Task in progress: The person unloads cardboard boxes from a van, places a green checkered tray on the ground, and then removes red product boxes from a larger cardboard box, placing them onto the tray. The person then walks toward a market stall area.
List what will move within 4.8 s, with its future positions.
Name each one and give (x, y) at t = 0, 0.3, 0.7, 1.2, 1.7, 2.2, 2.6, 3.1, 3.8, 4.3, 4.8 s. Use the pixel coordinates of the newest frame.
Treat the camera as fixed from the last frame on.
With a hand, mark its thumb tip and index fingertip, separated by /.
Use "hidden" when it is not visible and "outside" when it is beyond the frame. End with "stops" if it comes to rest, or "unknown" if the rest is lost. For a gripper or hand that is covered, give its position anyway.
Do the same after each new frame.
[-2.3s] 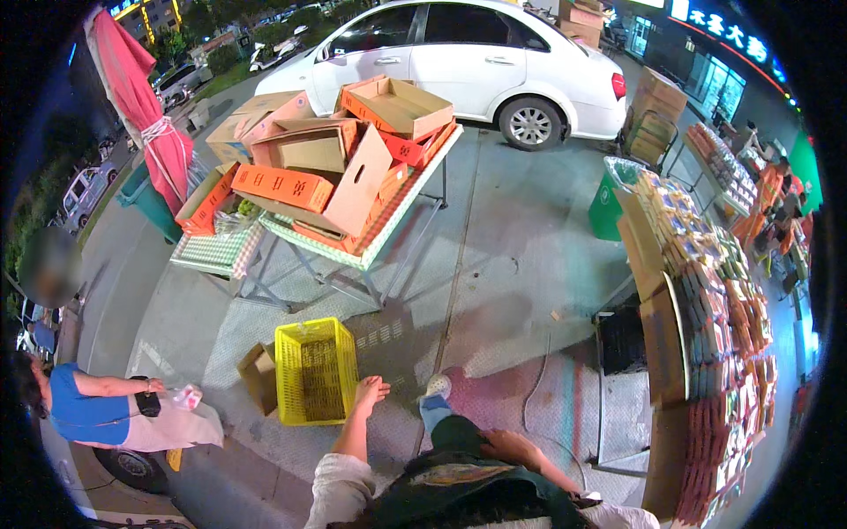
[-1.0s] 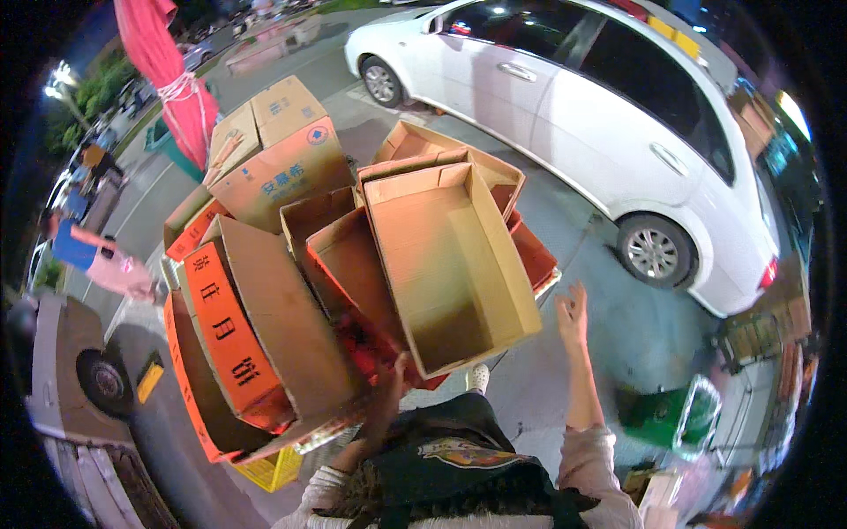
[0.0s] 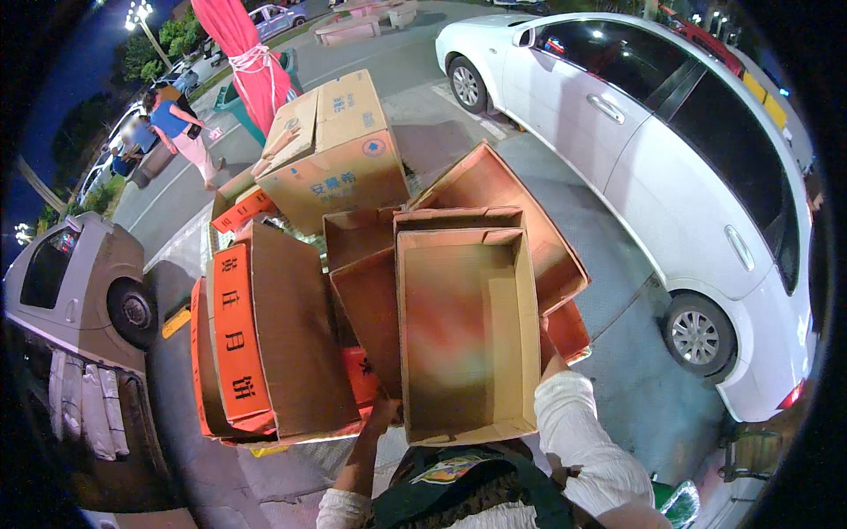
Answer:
stack of empty cardboard trays: (457, 304) (480, 307) (575, 343) (592, 457) (563, 499) stops
pair of open cardboard boxes with orange sides: hidden hidden hidden (511, 295) (511, 295) (511, 295) (511, 295) (486, 298) (484, 285) (534, 437) outside
left hand: (403, 397)/(398, 391) (397, 396)/(402, 392) (464, 390)/(473, 376) (607, 435)/(604, 430) (572, 504)/(585, 499) (509, 403)/(504, 403) (440, 403)/(442, 408) (483, 446)/(483, 448) (555, 448)/(560, 446) (627, 443)/(625, 438) (658, 420)/(652, 417)
right hand: (539, 314)/(540, 317) (559, 325)/(557, 327) (612, 414)/(606, 413) (571, 517)/(564, 512) (525, 524)/(525, 525) (568, 464)/(572, 459) (572, 355)/(583, 339) (517, 279)/(514, 273) (509, 274)/(493, 273) (543, 431)/(527, 447) (623, 507)/(627, 514)

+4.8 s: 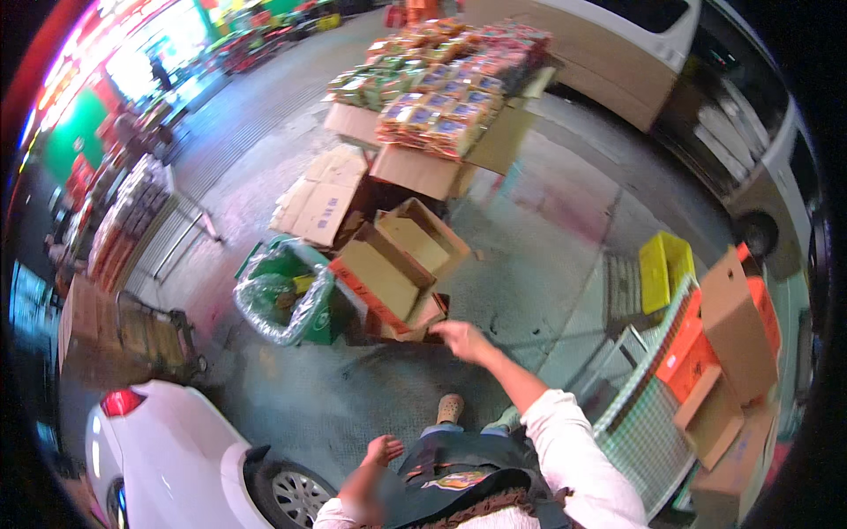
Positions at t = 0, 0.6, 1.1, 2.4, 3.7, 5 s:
pair of open cardboard boxes with orange sides: (401, 261) (419, 265) stops
small open brown cardboard box: (711, 417) (711, 417) (707, 419) (406, 243) stops
large carton with nested orange boxes: (741, 321) (741, 321) (741, 321) (741, 321) (725, 328) (672, 287)
left hand: (389, 436)/(394, 436) (478, 385)/(475, 386) (536, 427)/(532, 418) (456, 374)/(460, 379) (718, 256)/(713, 256) (622, 280)/(620, 282)
right hand: (448, 336)/(435, 327) (616, 510)/(617, 514) (671, 420)/(666, 419) (520, 361)/(514, 348) (672, 408)/(670, 401) (745, 276)/(742, 269)

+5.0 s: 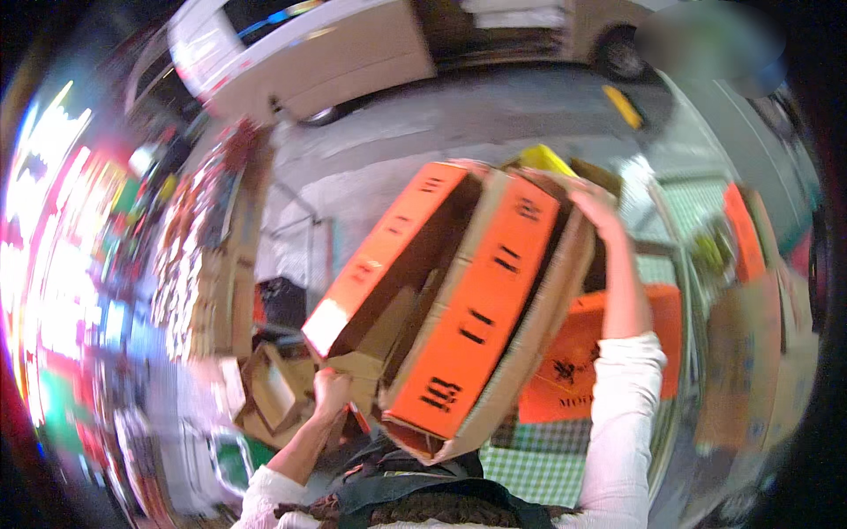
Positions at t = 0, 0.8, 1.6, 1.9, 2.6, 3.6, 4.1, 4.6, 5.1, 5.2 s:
large carton with nested orange boxes: (457, 304) (341, 410) (235, 410) (240, 374) stops
orange moon cake box: (589, 360) (589, 360) (589, 360) (589, 360) (593, 375) (604, 478) (566, 442) (278, 396) (268, 405) (279, 413)
wide open brown cardboard box: hidden (572, 269) (572, 269) (572, 269) (572, 269) (417, 358) (317, 419) (243, 434) (251, 429) hidden
left hand: (344, 379)/(344, 383) (274, 455)/(274, 452) (267, 455)/(259, 439) (354, 480)/(357, 470) (517, 332)/(506, 324) (359, 387)/(350, 393) (319, 462)/(324, 464) (266, 466)/(272, 468) (247, 435)/(245, 436) (269, 445)/(276, 441)
right hand: (570, 193)/(564, 181) (400, 364)/(399, 360) (313, 451)/(304, 443) (466, 425)/(469, 411) (577, 342)/(594, 338) (559, 469)/(564, 465) (580, 442)/(589, 433) (248, 409)/(244, 404) (233, 423)/(222, 408) (264, 425)/(253, 415)

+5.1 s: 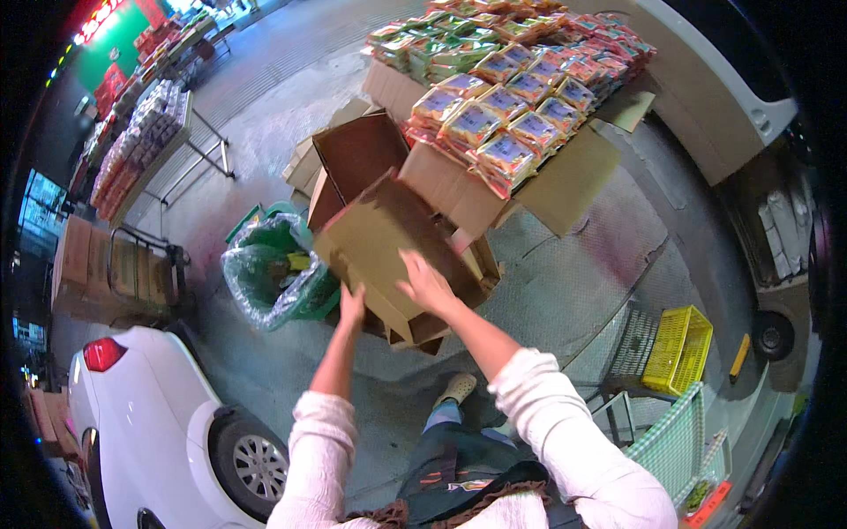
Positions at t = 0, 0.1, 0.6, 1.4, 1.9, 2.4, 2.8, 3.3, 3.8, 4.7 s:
orange moon cake box: (394, 258) (394, 276) (382, 304) stops
green checkered tray table: (662, 450) (662, 450) (662, 450) (601, 507) (600, 494) (571, 527) (576, 523) (588, 501) (635, 484) (640, 407)
left hand: (359, 284)/(347, 275) (376, 319)/(386, 320) (430, 405)/(429, 397) (469, 525)/(469, 518) (460, 474)/(456, 471) (475, 462)/(471, 455) (473, 466)/(473, 464) (468, 457)/(462, 449) (475, 467)/(483, 480) (575, 340)/(557, 341)
right hand: (399, 284)/(404, 252) (444, 326)/(440, 301) (562, 510)/(566, 507) outside outside outside outside outside (527, 490)/(522, 481) (543, 463)/(534, 452)

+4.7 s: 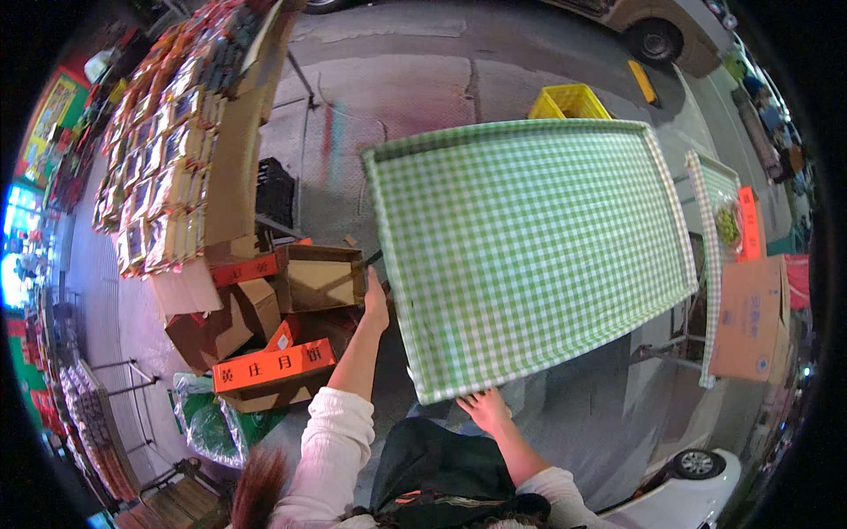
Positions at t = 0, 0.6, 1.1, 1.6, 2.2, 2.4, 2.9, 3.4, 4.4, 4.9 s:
green checkered tray table: (529, 241) (512, 185) (492, 159) (478, 114) (476, 77) (474, 70) (449, 43) (405, 30) (405, 17) (401, 15)
left hand: (371, 268)/(379, 277) (436, 267)/(431, 275) (401, 209)/(370, 221) (372, 141)/(347, 146) (369, 70)/(344, 71) (371, 61)/(346, 64) (346, 42)/(338, 48) (319, 32)/(307, 45) (437, 61)/(423, 77) (440, 59)/(435, 72)
right hand: (490, 381)/(479, 375) (618, 289)/(604, 296) (607, 288)/(599, 292) (568, 252)/(558, 256) (588, 258)/(566, 260) (576, 237)/(558, 246) (509, 164)/(518, 177) (500, 127)/(493, 131) outside/(539, 13) outside/(522, 10)

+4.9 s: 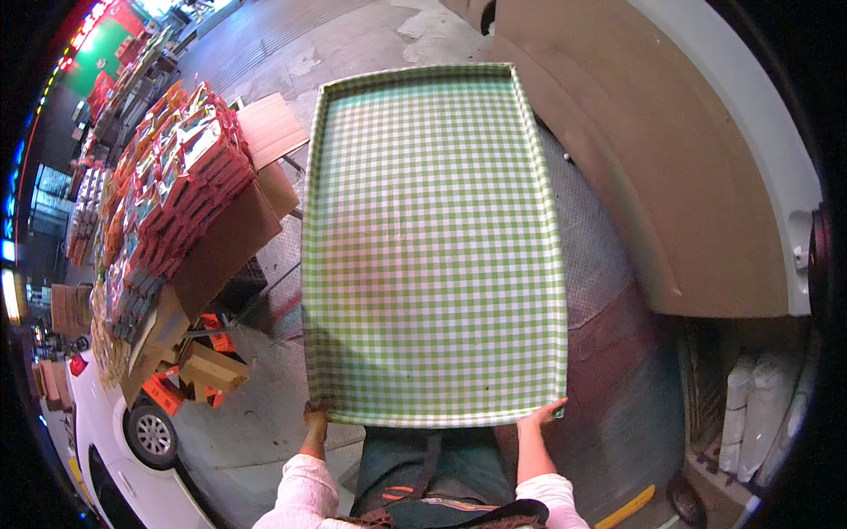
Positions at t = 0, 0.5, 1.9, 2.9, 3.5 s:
green checkered tray table: (434, 238) (441, 210) (370, 37) (356, 6) outside
left hand: (326, 398)/(319, 394) (370, 397)/(379, 389) (315, 132)/(319, 145) (299, 62)/(297, 71) (312, 23)/(305, 29)
right hand: (567, 396)/(548, 394) (620, 322)/(597, 315) (497, 55)/(493, 79) (430, 13)/(441, 15) (427, 1)/(435, 5)

